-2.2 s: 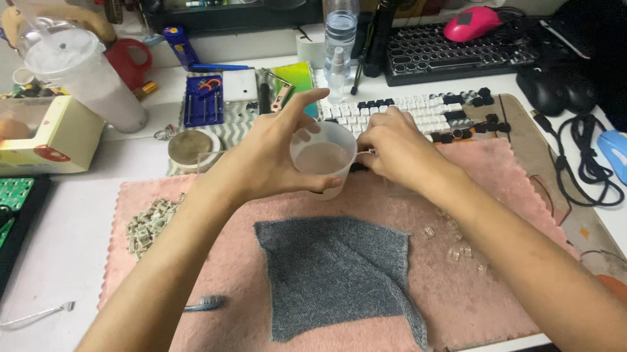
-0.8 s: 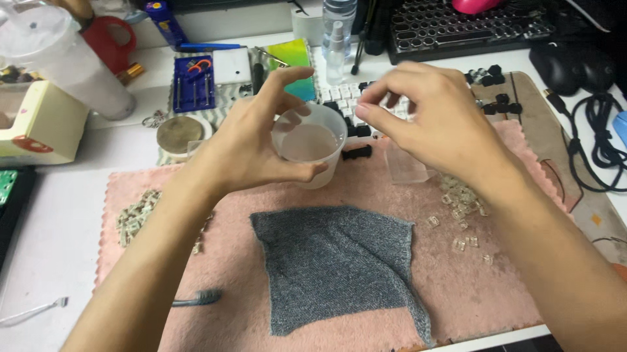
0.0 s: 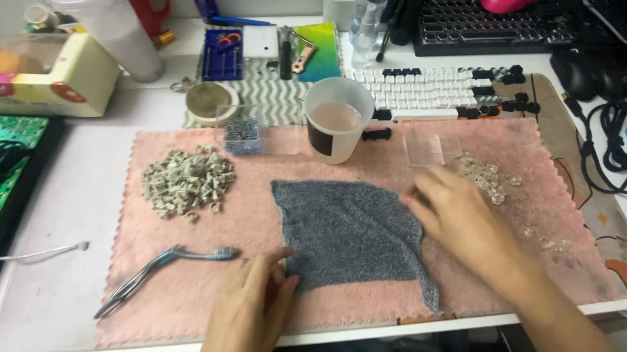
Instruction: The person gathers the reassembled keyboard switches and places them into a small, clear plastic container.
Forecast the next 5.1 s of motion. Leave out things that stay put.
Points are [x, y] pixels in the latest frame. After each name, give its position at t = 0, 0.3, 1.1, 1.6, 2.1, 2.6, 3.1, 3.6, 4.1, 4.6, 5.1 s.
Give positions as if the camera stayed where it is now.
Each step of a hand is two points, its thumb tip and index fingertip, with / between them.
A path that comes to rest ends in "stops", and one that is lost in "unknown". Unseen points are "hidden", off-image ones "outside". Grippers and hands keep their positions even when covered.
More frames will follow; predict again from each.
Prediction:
grey cloth: [350, 235] [354, 236] [348, 238] [349, 248] [355, 244] stops
heap of clear switch housings: [482, 177] [482, 177] [482, 177] [482, 177] [482, 177] [470, 173] [470, 180] [474, 187] [492, 189] [412, 215] [335, 240]
left hand: [294, 280]/[290, 255] [296, 292]/[299, 267] [289, 297]/[287, 293] [296, 329]/[270, 313] [437, 277]/[420, 267] [465, 209]/[470, 186] [469, 216]/[469, 190] [415, 230]/[407, 210] [329, 231]/[329, 221] [285, 279]/[305, 196] [330, 313]/[332, 204]
right hand: [404, 204]/[405, 198] [398, 200]/[386, 189] [417, 284]/[408, 276] [430, 291]/[418, 282] [513, 210]/[513, 170] [446, 179]/[451, 148] [454, 178]/[457, 176] [457, 176]/[472, 190] [458, 169]/[478, 201] [285, 241]/[299, 239] [394, 200]/[358, 207]

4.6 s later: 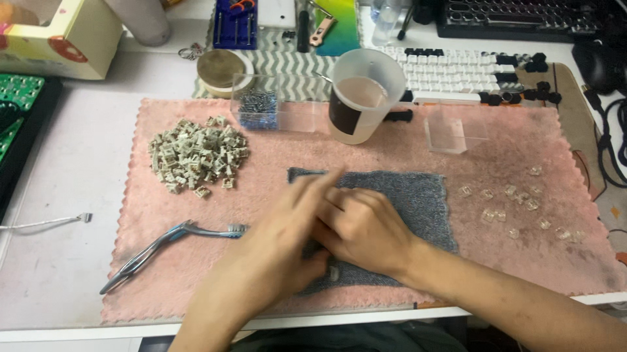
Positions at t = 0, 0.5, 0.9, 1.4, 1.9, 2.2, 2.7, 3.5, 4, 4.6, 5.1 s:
heap of clear switch housings: [440, 198] [360, 221] stops
small handful of clear switch housings: [517, 205] [517, 205] [517, 205] [517, 205] [509, 191] [510, 200] [499, 211] [514, 223] [517, 215] [550, 218] [412, 191]
left hand: [312, 256]/[340, 170] [355, 292]/[366, 181] [367, 240]/[372, 194] [298, 223]/[305, 180] outside outside outside outside outside unknown
right hand: [310, 218]/[324, 217] [439, 178]/[393, 185] [584, 204]/[590, 188] [545, 185]/[552, 169] [473, 214]/[502, 169] [491, 187]/[499, 182] [475, 201]/[492, 192] [503, 195]/[518, 220] [507, 186]/[524, 215] [526, 192]/[537, 214] [390, 176]/[404, 200]

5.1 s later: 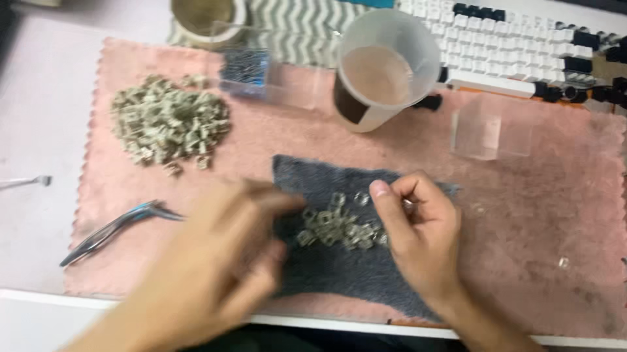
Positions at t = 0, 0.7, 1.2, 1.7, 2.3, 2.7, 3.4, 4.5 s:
heap of clear switch housings: [340, 227] [367, 236] [362, 230] [361, 218] [353, 222] [358, 227] [365, 236] [358, 233]
left hand: [272, 249]/[293, 198] [390, 263]/[401, 201] [403, 245]/[397, 200] [372, 255]/[372, 176] [331, 265]/[330, 172] [344, 256]/[344, 188] [353, 250]/[355, 203] [350, 259]/[352, 206]
right hand: [379, 185]/[392, 216] [474, 216]/[464, 211] [551, 233]/[558, 225] [547, 238]/[550, 223] [388, 266]/[382, 189] [372, 258]/[361, 195] [362, 255]/[362, 226] [391, 263]/[382, 216]

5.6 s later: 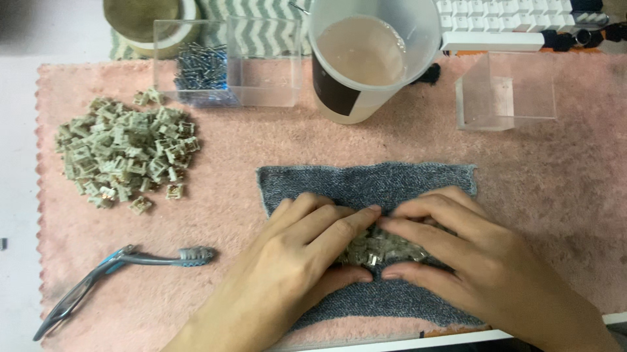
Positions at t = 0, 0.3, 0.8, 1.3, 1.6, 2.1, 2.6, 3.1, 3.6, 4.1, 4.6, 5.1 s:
grey cloth: [370, 242] [370, 242] [370, 242] [370, 242] [370, 232] [372, 235] [368, 217] [368, 214] [367, 217] [366, 220] [372, 203] [371, 200]
left hand: [376, 278]/[378, 211] [388, 273]/[388, 212] [347, 310]/[340, 238] [297, 350]/[286, 328] [293, 339]/[282, 332] outside/[273, 332] [280, 230]/[283, 217] [351, 257]/[366, 228] [343, 255]/[357, 214] [311, 263]/[330, 248] [313, 229]/[309, 195] [293, 245]/[291, 193]
right hand: [384, 277]/[377, 229] [400, 282]/[392, 225] [429, 304]/[418, 221] [446, 310]/[434, 236] [458, 337]/[455, 309] [511, 310]/[494, 293] [482, 225]/[459, 209] [408, 269]/[400, 232] [416, 262]/[396, 227] [419, 283]/[405, 242] [443, 237]/[435, 210] [458, 236]/[453, 185]

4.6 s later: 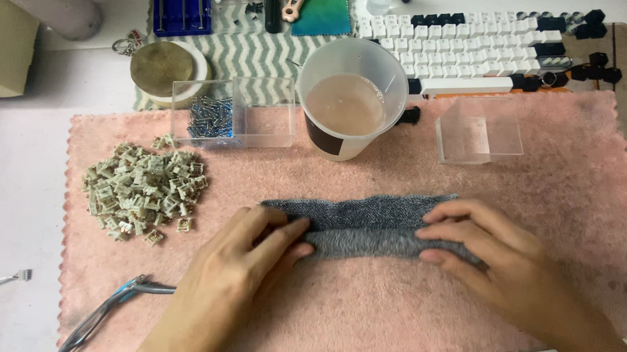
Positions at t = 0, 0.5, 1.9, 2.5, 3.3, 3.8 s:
grey cloth: [364, 230] [363, 226] [363, 241] [361, 263] [361, 256] [371, 277]
single clear switch housing: hidden hidden hidden [215, 293] [243, 293] [282, 289]
left hand: [306, 255]/[303, 224] [289, 271]/[286, 223] [255, 332]/[242, 289] [221, 305]/[217, 294] [245, 308]/[243, 286] [287, 303]/[282, 288]
right hand: [427, 261]/[419, 236] [445, 260]/[435, 213] [454, 271]/[450, 236] [279, 299]/[236, 290] [308, 291]/[286, 257] [319, 351]/[318, 332]

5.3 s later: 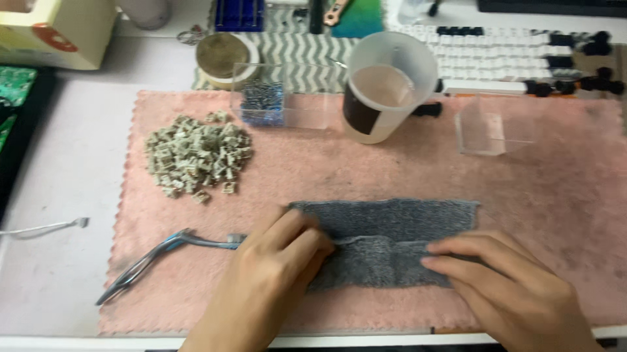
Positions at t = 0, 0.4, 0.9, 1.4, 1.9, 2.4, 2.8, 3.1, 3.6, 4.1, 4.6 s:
grey cloth: [384, 244] [390, 248] [391, 252] [392, 252] [387, 239] [387, 225] [392, 222] [405, 222] [397, 226] [394, 233] [406, 238]
left hand: [331, 246]/[325, 254] [365, 310]/[361, 254] [357, 303]/[362, 260] [315, 284]/[337, 261] [309, 256]/[324, 250] [306, 240]/[309, 228] [310, 247]/[309, 233] [298, 243]/[304, 229] [296, 237]/[304, 218] [303, 241]/[312, 227] [294, 252]/[298, 234]
right hand: [440, 276]/[424, 265] [473, 293]/[461, 283] [469, 305]/[445, 265] [486, 287]/[462, 251] [482, 280]/[455, 239] [476, 234]/[471, 225] [477, 242]/[465, 221] [501, 248]/[510, 229] [498, 248]/[497, 230] [493, 263]/[480, 232] [539, 258]/[533, 234]

